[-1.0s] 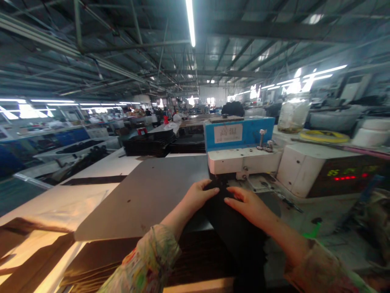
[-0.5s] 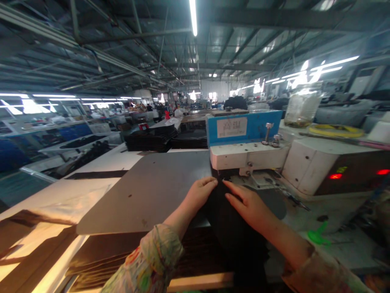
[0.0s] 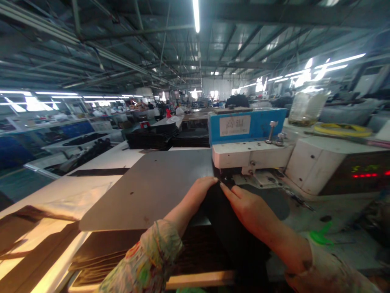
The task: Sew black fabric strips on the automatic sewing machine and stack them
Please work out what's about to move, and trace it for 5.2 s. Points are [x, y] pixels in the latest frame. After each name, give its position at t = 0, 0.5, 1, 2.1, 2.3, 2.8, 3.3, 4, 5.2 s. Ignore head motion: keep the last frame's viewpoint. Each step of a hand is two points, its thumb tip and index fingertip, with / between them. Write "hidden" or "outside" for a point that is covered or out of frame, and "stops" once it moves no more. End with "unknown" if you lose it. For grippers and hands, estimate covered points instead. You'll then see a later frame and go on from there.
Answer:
black fabric strip: [238, 230] [241, 231] [242, 230] [241, 224] [241, 223] [240, 219] [238, 216] [235, 209] [229, 198]
left hand: [218, 182]/[221, 189] [218, 188]/[221, 186] [225, 193]/[223, 186] stops
right hand: [236, 198]/[220, 186] [231, 189]/[223, 187] [229, 184]/[223, 180] stops

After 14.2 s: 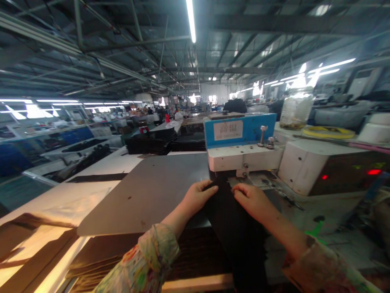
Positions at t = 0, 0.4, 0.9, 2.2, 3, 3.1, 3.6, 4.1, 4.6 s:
black fabric strip: [238, 232] [236, 233] [234, 233] [238, 232] [240, 230] [239, 230] [238, 226] [236, 221] [234, 217]
left hand: [220, 189]/[220, 191] [220, 189]/[220, 190] [215, 186]/[218, 189] [215, 192]/[218, 193] [221, 199]/[218, 191] stops
right hand: [236, 192]/[231, 195] [228, 190]/[226, 184] [224, 197]/[218, 184] [227, 191]/[221, 191] [224, 186]/[219, 182] stops

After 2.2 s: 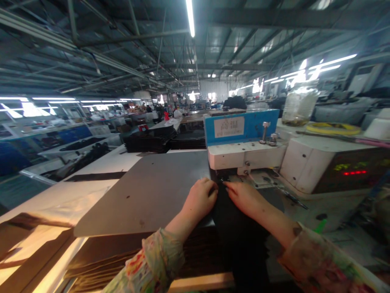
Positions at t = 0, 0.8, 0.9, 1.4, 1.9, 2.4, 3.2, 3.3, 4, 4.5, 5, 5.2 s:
black fabric strip: [239, 230] [241, 229] [240, 229] [239, 224] [237, 219] [235, 216] [231, 210] [230, 208] [226, 200] [222, 191] [212, 176] [208, 172]
left hand: [215, 190]/[218, 191] [221, 197]/[219, 189] [222, 197]/[219, 189] [223, 199]/[222, 190] [222, 199]/[221, 191] [223, 199]/[222, 191] [222, 199]/[221, 191] stops
right hand: [228, 189]/[221, 189] [225, 184]/[220, 180] [225, 183]/[220, 181] [224, 182]/[221, 182] stops

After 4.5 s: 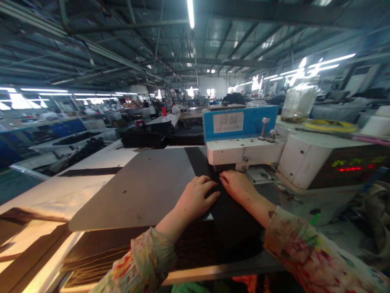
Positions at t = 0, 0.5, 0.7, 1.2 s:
black fabric strip: [219, 186] [210, 172] [206, 168] [201, 161]
left hand: [219, 193]/[219, 187] [220, 195]/[219, 186] [218, 193]/[219, 185] [207, 183]/[214, 181]

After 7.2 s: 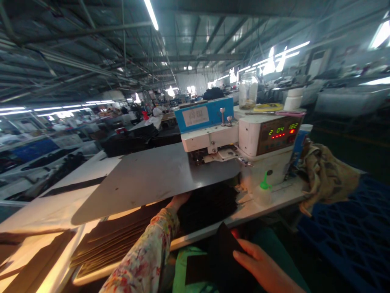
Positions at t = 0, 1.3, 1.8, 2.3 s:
black fabric strip: [224, 262] [184, 255] [125, 198] [158, 184]
left hand: [192, 190]/[191, 186] [168, 227]/[171, 220] unknown
right hand: [234, 253]/[225, 247] [210, 291]/[196, 275] [179, 246]/[173, 244] [172, 183]/[169, 184]

